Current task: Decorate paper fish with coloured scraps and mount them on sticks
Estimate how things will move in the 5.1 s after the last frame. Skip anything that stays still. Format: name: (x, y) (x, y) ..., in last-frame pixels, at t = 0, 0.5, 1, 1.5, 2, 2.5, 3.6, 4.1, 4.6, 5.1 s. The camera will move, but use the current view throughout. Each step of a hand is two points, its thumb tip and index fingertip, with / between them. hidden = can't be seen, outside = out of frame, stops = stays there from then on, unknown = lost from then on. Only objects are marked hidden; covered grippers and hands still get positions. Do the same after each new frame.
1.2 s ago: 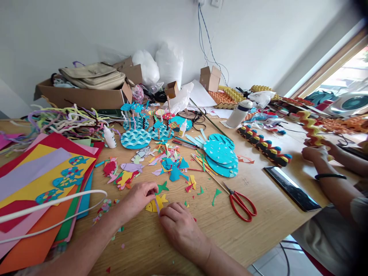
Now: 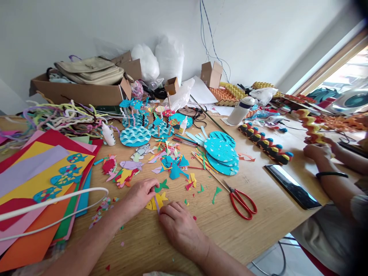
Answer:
lilac paper strip: (158, 209) (158, 209) (155, 211) (155, 213) (155, 214) stops
wooden stick: (214, 176) (214, 176) (214, 176) (214, 176) (214, 176) (214, 176) (214, 176) (214, 176) (210, 170) (219, 199)
left hand: (151, 192)/(158, 191) (152, 192)/(159, 190) (150, 194)/(158, 189) (149, 194)/(158, 190) (150, 194)/(158, 190) (149, 194)/(157, 191) (149, 192)/(156, 191) (151, 182)/(156, 183) (145, 205)/(154, 205) (170, 192)/(172, 186)
right hand: (161, 218)/(159, 222) (161, 219)/(160, 224) (158, 221)/(157, 227) (157, 223)/(157, 227) (157, 223)/(157, 227) (157, 223)/(158, 228) (153, 243)/(157, 235) (190, 194)/(187, 197) (212, 171)/(211, 175) (206, 177)/(205, 174)

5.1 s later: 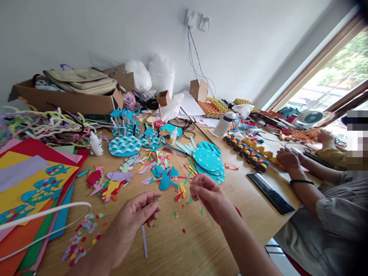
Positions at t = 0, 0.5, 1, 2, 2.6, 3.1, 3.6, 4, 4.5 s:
wooden stick: (205, 208) (186, 224) (165, 193) (149, 189) (152, 188) (159, 194) (160, 195) (157, 198) (155, 212)
left hand: (159, 203)/(161, 197) (158, 190)/(159, 196) (130, 258)/(148, 242) (145, 263)/(149, 248) (144, 263)/(149, 248) (129, 250)/(145, 238) (130, 209)/(140, 209) stops
right hand: (193, 186)/(193, 184) (164, 206)/(159, 200) (152, 206)/(148, 211) (142, 204)/(139, 209) (142, 202)/(140, 207) (146, 206)/(143, 211) (146, 208)/(142, 211) (144, 210)/(138, 213) (144, 218)/(139, 224)

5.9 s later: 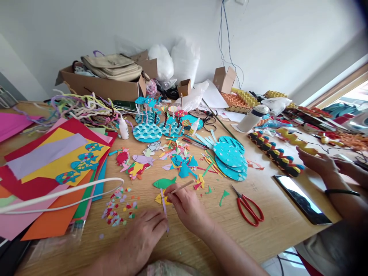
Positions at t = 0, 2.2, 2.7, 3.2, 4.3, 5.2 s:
wooden stick: (181, 188) (229, 195) stops
green paper strip: (206, 170) (206, 170) (206, 170) (212, 166) (185, 184) (175, 193)
left hand: (159, 224)/(170, 226) (145, 201)/(157, 198) (146, 202)/(157, 200) (152, 200)/(157, 197) (153, 185)/(161, 184) (166, 175)/(169, 181)
right hand: (170, 195)/(166, 197) (210, 156)/(212, 154) (212, 152)/(212, 154) (222, 149)/(223, 152) (187, 188)/(190, 193) (176, 196)/(177, 202)

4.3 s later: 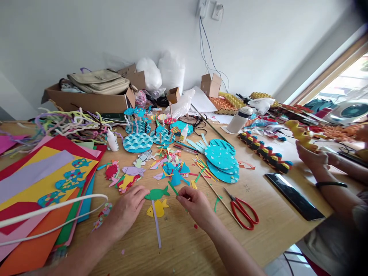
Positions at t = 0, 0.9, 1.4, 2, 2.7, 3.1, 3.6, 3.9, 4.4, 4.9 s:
green paper strip: (177, 193) (167, 203) (167, 208) (162, 216) (161, 202) (162, 206) (163, 213) (160, 213) stops
left hand: (143, 198)/(152, 195) (154, 186)/(158, 192) (160, 184)/(160, 192) (159, 194)/(156, 202) (159, 193)/(156, 198) (157, 189)/(151, 194) (161, 197)/(155, 199) (157, 197)/(155, 203) (154, 198)/(153, 202) (154, 198)/(154, 201)
right hand: (178, 198)/(181, 203) (166, 207)/(167, 213) (166, 213)/(169, 219) (180, 194)/(175, 208) (157, 205)/(159, 216) (179, 204)/(173, 199) (168, 214)/(162, 217) (166, 220)/(162, 225) (162, 225)/(163, 229) (161, 227)/(162, 230)

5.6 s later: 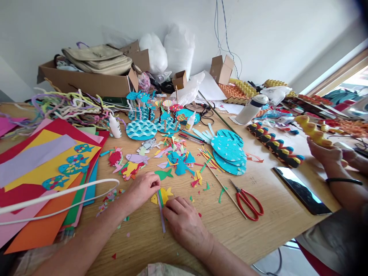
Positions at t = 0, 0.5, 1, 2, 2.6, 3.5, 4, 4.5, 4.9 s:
wooden stick: (225, 190) (225, 190) (225, 190) (225, 190) (218, 179) (252, 217) (185, 185) (173, 187) (171, 175)
left hand: (158, 186)/(158, 189) (158, 186)/(158, 190) (158, 186)/(157, 190) (156, 185)/(159, 187) (158, 186)/(158, 191) (157, 182)/(162, 186) (156, 226)/(166, 216) (162, 231)/(168, 218) (164, 232)/(167, 218)
right hand: (165, 214)/(165, 216) (165, 213)/(165, 217) (165, 215)/(165, 217) (165, 224)/(164, 221) (219, 185)/(217, 185) (225, 187)/(220, 176) (171, 191)/(167, 198) (164, 194)/(161, 198) (163, 189)/(161, 194)

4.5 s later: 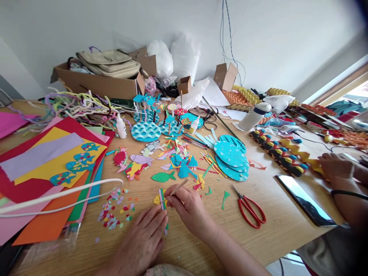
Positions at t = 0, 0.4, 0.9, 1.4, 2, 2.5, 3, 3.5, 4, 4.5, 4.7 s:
wooden stick: (177, 189) (174, 177) (174, 168) (174, 176) (178, 181) (183, 186) (188, 189) (180, 187) (181, 190) (184, 198) (184, 199)
left hand: (164, 233)/(171, 220) (166, 233)/(170, 220) (166, 233)/(169, 221) (167, 234)/(169, 221) (166, 233)/(170, 221) (165, 234)/(170, 222) (154, 190)/(164, 189) (158, 194)/(168, 188) (155, 193)/(167, 187) stops
right hand: (168, 196)/(165, 199) (167, 190)/(165, 196) (166, 181)/(164, 185) (166, 188)/(164, 193) (167, 191)/(164, 195) (171, 193)/(167, 197) (172, 194)/(169, 198) (168, 192)/(164, 196) (169, 194)/(165, 197) (170, 201)/(166, 205) (170, 202)/(165, 207)

